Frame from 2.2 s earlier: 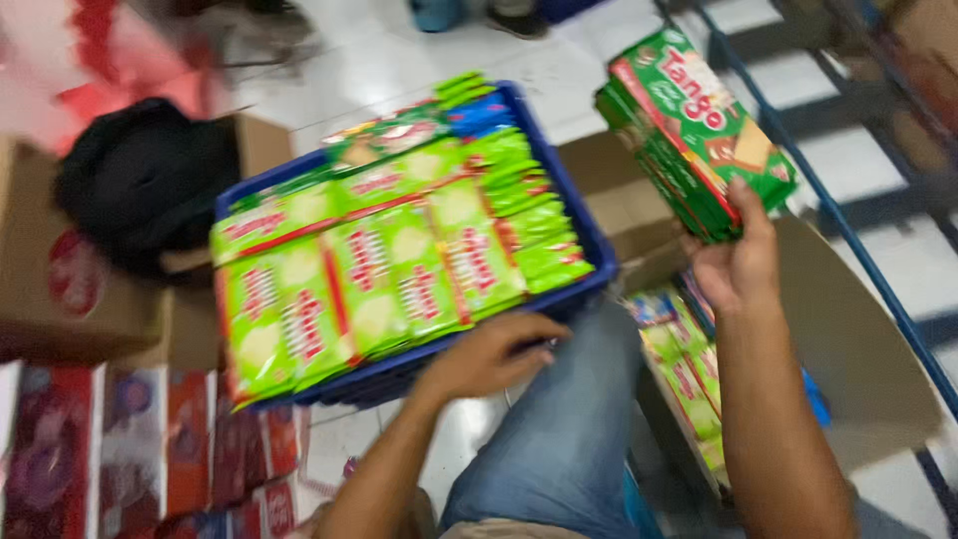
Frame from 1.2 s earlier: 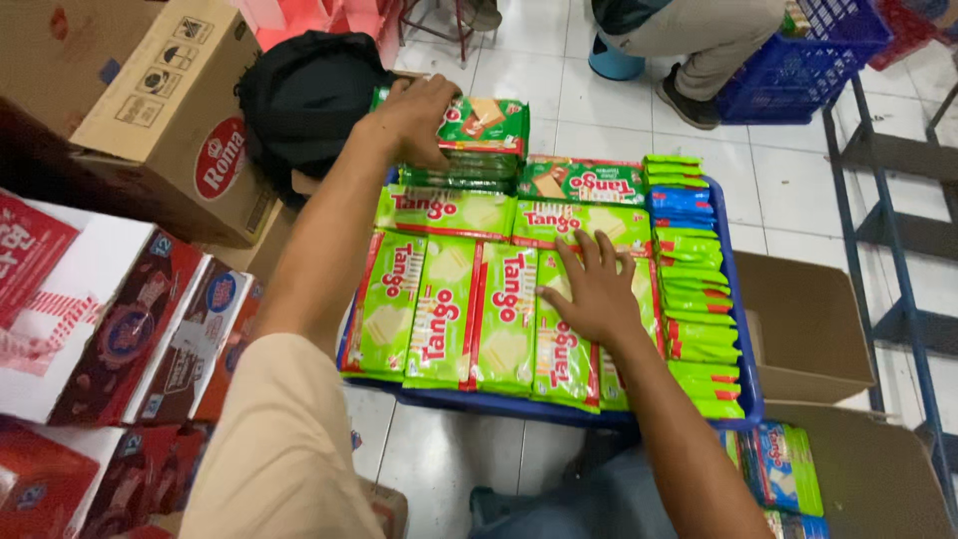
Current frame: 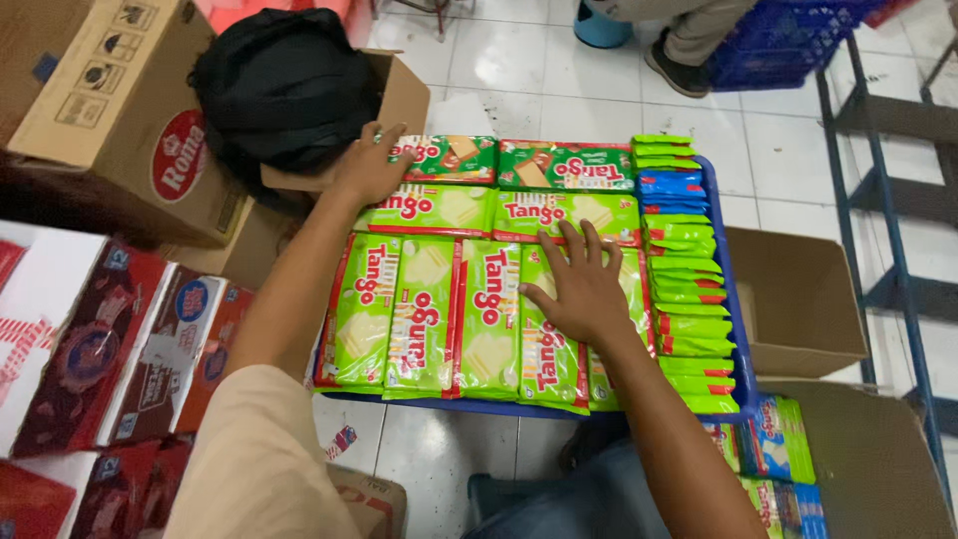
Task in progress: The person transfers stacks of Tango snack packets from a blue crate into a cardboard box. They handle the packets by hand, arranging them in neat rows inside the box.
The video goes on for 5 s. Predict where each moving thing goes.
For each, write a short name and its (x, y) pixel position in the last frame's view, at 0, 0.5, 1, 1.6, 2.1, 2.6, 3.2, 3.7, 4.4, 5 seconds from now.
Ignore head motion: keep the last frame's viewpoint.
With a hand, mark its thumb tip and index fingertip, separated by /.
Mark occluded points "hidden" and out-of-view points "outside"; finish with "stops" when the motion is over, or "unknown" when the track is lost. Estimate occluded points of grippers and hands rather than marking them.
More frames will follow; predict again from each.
stack of light green Tango packets: hidden outside outside outside outside outside (880, 405) (772, 309) (779, 312) (816, 315)
left hand: (415, 160)/(403, 138) (486, 201)/(484, 163) (701, 393)/(701, 344) (889, 514)/(905, 514) (823, 507)/(842, 504) (822, 504)/(833, 495) (694, 416)/(720, 354) (657, 395)/(691, 351) stops
right hand: (521, 295)/(542, 243) (527, 298)/(538, 250) (755, 433)/(779, 404) (687, 537)/outside outside outside (879, 452)/(892, 428) (743, 324)/(788, 298) (743, 323)/(783, 320) (746, 329)/(812, 327)

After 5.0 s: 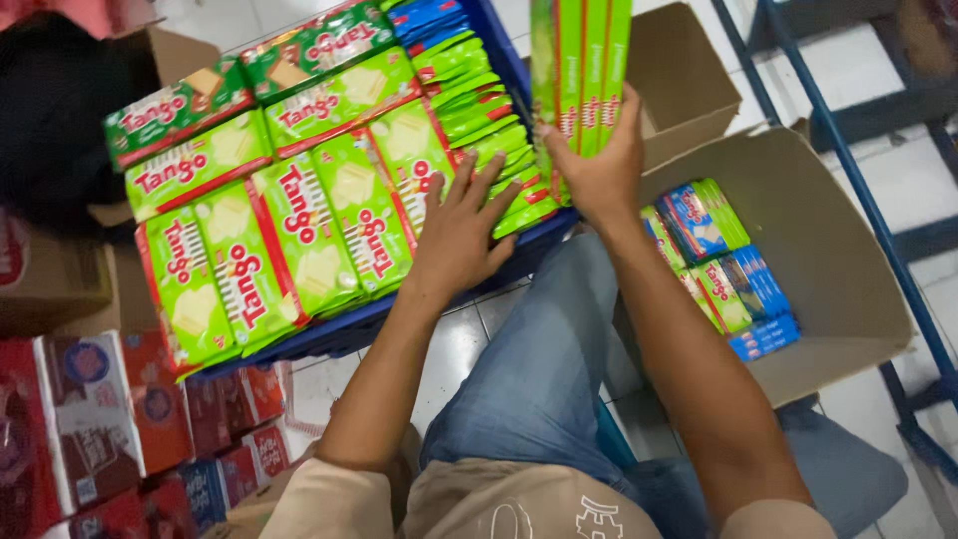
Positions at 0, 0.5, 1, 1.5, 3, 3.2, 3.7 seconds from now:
stack of light green Tango packets: (579, 82) (574, 57) (433, 144) (511, 125) (410, 140) (407, 164) (402, 177)
left hand: (514, 249)/(523, 191) (476, 267)/(456, 192) (473, 287)/(429, 203) (503, 277)/(476, 189) (466, 251)/(411, 181) (438, 267)/(420, 209) (449, 271)/(426, 211)
right hand: (548, 135)/(604, 99) (586, 71)/(603, 55) (446, 148)/(448, 136) (525, 143)/(545, 98) (417, 162)/(422, 133) (425, 186)/(437, 170) (435, 210)/(446, 150)

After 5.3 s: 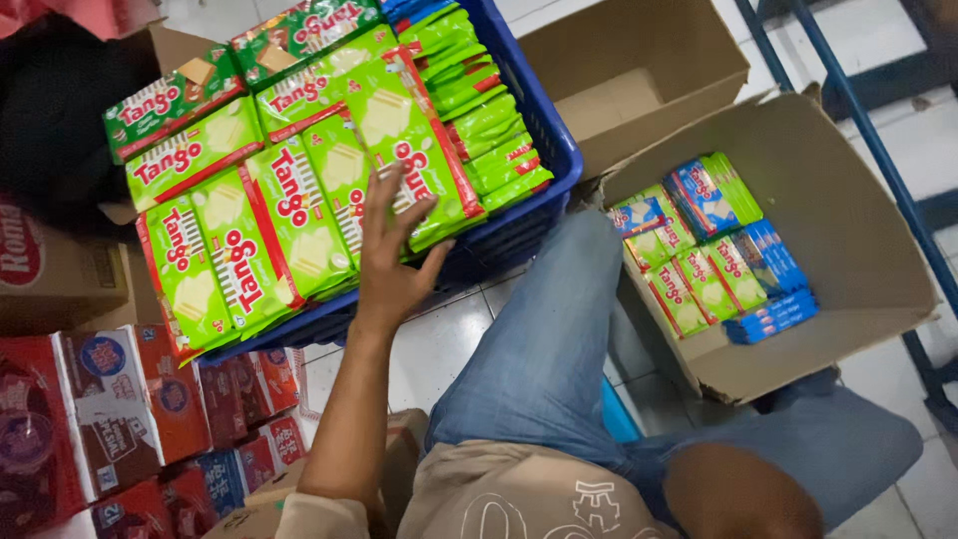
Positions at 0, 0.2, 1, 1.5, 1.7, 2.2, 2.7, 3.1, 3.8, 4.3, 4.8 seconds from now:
stack of blue Tango packets: (771, 258) (771, 258) (771, 258) (771, 258) (771, 258) (771, 258) (771, 258) (771, 258) (771, 258) (771, 258) (796, 236)
single blue Tango packet: (700, 199) (700, 199) (700, 199) (700, 199) (700, 199) (706, 221) (694, 208) (685, 206) stops
single blue Tango packet: hidden hidden hidden hidden hidden (727, 181) (727, 181) (707, 198) (748, 218) (661, 232) (661, 232)
left hand: (457, 244)/(433, 204) (484, 293)/(443, 232) unknown

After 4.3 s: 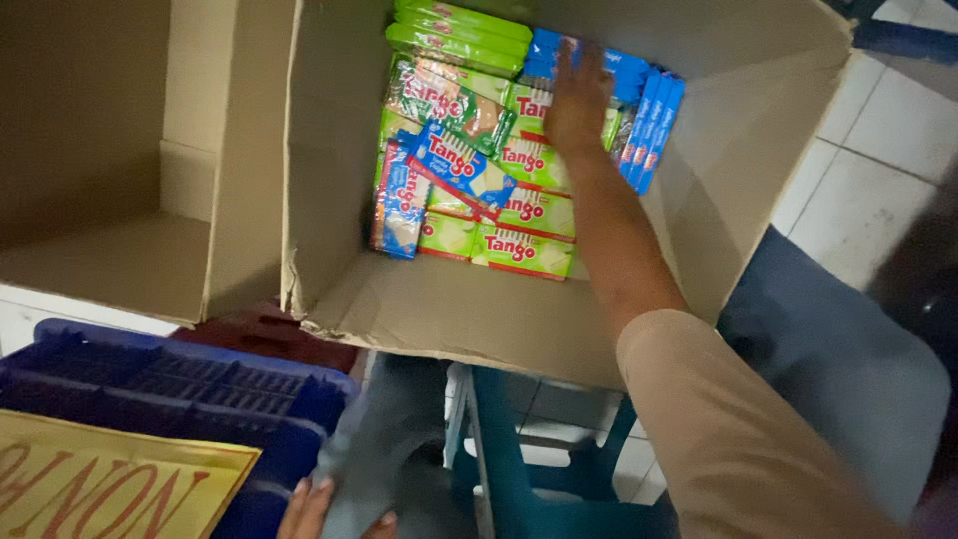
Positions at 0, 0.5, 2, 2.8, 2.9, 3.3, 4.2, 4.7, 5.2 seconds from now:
stack of blue Tango packets: (587, 67) (574, 21) outside outside outside outside outside outside outside
right hand: (551, 119)/(561, 51) (557, 74)/(592, 5) outside outside outside outside unknown

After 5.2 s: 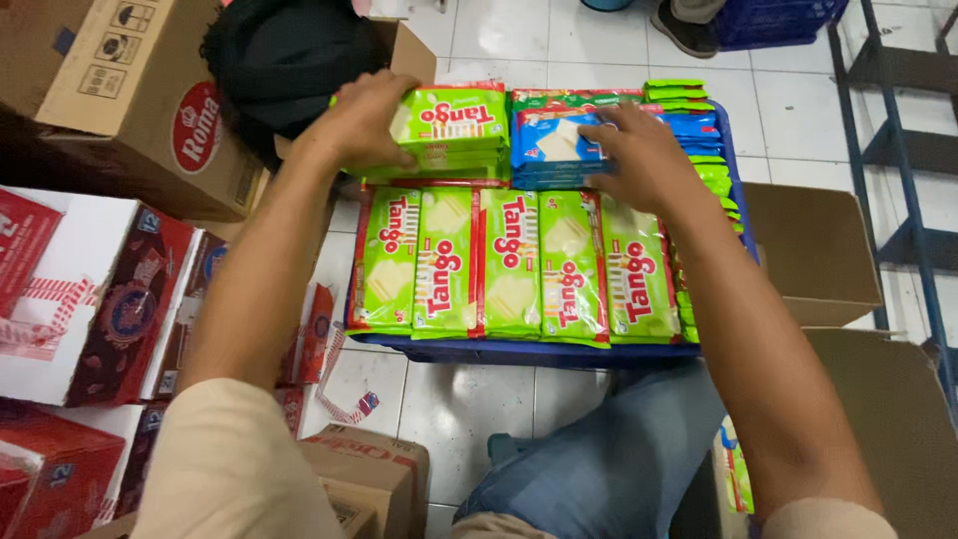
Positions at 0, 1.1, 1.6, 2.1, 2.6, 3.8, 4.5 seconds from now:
stack of light green Tango packets: (431, 132) (414, 149) stops
stack of blue Tango packets: outside outside outside outside outside (436, 53) (424, 86)
left hand: (408, 176)/(422, 93) (834, 465)/(842, 469) (889, 448)/(917, 444) (872, 467)/(917, 461) (830, 439)/(819, 427) (395, 43)/(397, 10) (421, 82)/(422, 67)
right hand: (591, 191)/(579, 129) (899, 359)/(897, 377) (768, 515)/(769, 505) (769, 502)/(807, 532) (834, 507)/(834, 520) (579, 221)/(587, 180) (551, 204)/(550, 170)

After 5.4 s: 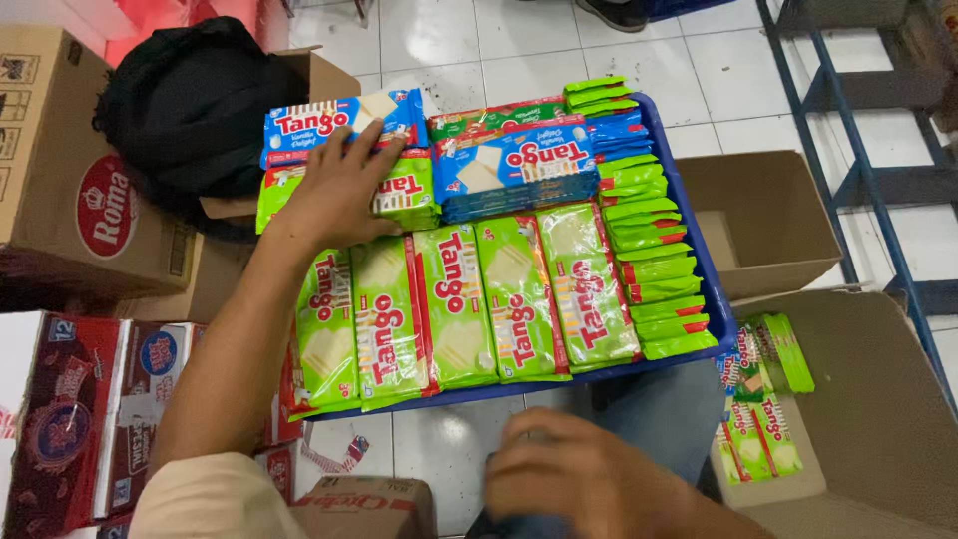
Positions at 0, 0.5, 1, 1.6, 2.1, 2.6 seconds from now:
stack of light green Tango packets: (786, 352) (786, 352) (786, 352) (819, 312) (821, 373) hidden
left hand: (399, 238)/(404, 141) (569, 380)/(576, 299) outside (836, 374)/(843, 377) (823, 382)/(815, 380) (762, 436)/(754, 430)
right hand: outside/(496, 511) (712, 536)/(711, 520) (709, 473)/(703, 472) (825, 348)/(851, 321) (821, 408)/(854, 409) unknown

